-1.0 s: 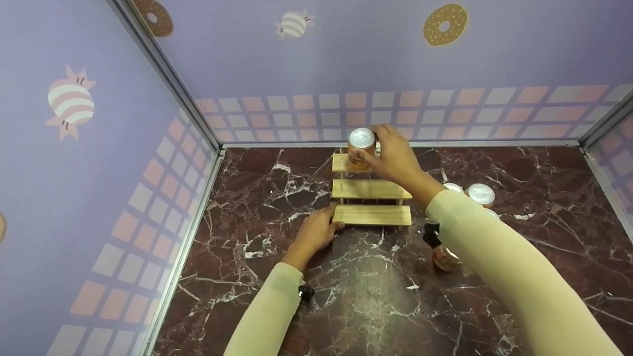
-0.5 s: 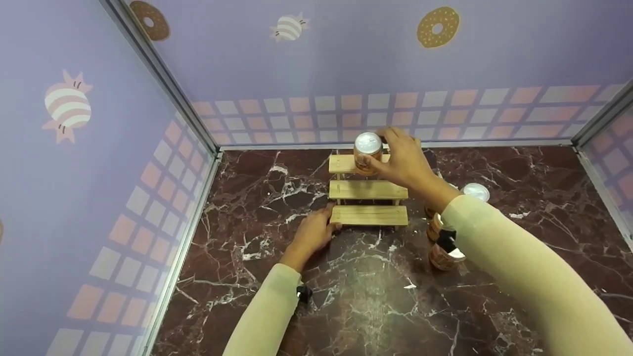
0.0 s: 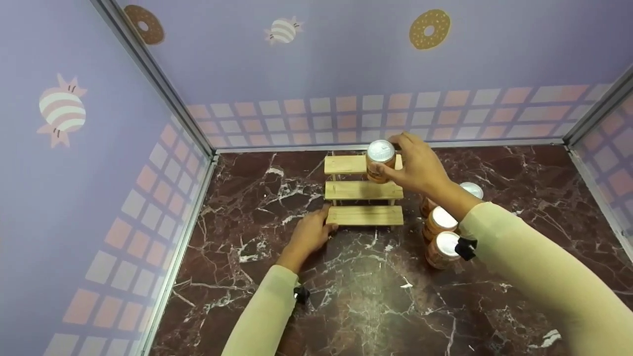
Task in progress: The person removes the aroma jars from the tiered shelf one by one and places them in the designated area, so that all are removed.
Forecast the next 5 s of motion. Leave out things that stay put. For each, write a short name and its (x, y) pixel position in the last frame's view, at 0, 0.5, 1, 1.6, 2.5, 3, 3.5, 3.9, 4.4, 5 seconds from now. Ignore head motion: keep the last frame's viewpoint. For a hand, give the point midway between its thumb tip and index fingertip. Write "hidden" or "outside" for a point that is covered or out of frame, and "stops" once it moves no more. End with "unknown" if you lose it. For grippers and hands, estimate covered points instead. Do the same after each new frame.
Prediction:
amber aroma jar with silver lid: (381, 160) (394, 165) (403, 171) (419, 178) (445, 193) (466, 203) (478, 216) (486, 227) (487, 237) (482, 245)
right hand: (379, 152) (394, 157) (403, 164) (418, 169) (446, 185) (467, 196) (480, 206) (487, 220) (488, 230) (483, 240)

